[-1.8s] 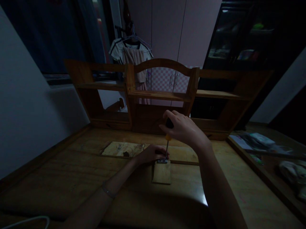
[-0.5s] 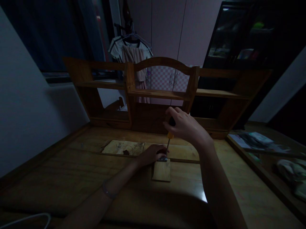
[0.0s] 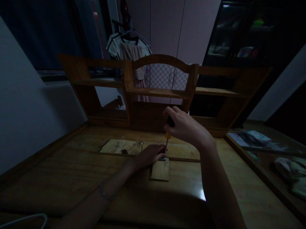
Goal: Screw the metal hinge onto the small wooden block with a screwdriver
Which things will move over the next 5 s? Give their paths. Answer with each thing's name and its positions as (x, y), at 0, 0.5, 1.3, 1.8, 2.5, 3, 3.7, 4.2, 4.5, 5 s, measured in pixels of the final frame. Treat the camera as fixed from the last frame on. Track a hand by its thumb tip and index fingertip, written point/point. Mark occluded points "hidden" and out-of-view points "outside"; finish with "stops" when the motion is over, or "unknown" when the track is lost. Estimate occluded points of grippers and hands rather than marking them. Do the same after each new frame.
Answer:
yellow and black screwdriver: (168, 134) (169, 133) (190, 110) (190, 112) (171, 128) (160, 136) (155, 137) (158, 136) (157, 138) (156, 139)
left hand: (165, 155)/(166, 152) (167, 155)/(166, 151) (120, 126)/(119, 126) unknown
right hand: (168, 124)/(164, 117) (170, 123)/(168, 118) (198, 101)/(196, 88) (197, 103)/(195, 90) (176, 120)/(171, 113) (163, 126)/(158, 121) (158, 128)/(154, 124) (156, 126)/(158, 120) (152, 125)/(158, 121) (158, 134)/(152, 125)

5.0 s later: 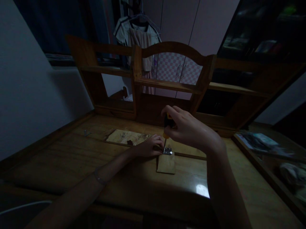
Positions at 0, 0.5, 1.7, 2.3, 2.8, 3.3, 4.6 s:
yellow and black screwdriver: (166, 133) (167, 131) (168, 131) (168, 132) (168, 132) (169, 133) (203, 116)
right hand: (169, 128)/(163, 118) (167, 122)/(165, 117) (167, 121)/(166, 115) (168, 122)/(164, 116) (170, 123)/(165, 117) (169, 122)/(167, 117) (214, 101)/(212, 93)

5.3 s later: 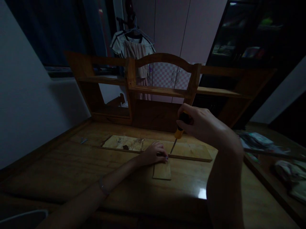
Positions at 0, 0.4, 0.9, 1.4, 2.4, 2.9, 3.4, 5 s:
yellow and black screwdriver: (179, 133) (175, 135) (175, 138) (172, 140) (170, 141) (169, 140) (170, 140) (201, 144)
left hand: (168, 162)/(167, 158) (169, 161)/(168, 160) (167, 167)/(167, 163) (169, 167)/(164, 163) (168, 167)/(165, 165) (168, 168)/(166, 165) (168, 166)/(167, 165) (81, 137)/(80, 137)
right hand: (181, 122)/(180, 118) (176, 125)/(175, 122) (177, 128)/(175, 124) (174, 130)/(171, 126) (172, 132)/(168, 128) (169, 131)/(167, 125) (169, 129)/(168, 125) (212, 156)/(206, 149)

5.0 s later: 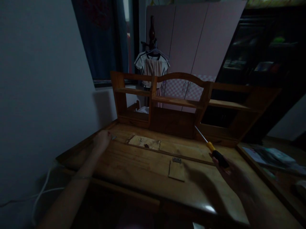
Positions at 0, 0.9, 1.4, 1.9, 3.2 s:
yellow and black screwdriver: (212, 149) (235, 176) (193, 159) (200, 161) hidden
small metal hinge: (177, 160) (156, 139) (104, 135) (102, 141) hidden
small wooden block: (177, 170) (177, 170) (177, 170) (177, 170) (122, 142)
left hand: (114, 134)/(112, 134) (156, 138)/(156, 140) (108, 135)/(105, 135) (144, 143)/(144, 140) (110, 142)/(109, 132)
right hand: (222, 159)/(217, 154) (249, 193)/(238, 178) (199, 167)/(195, 158) (209, 169)/(204, 162) (114, 149)/(120, 143)

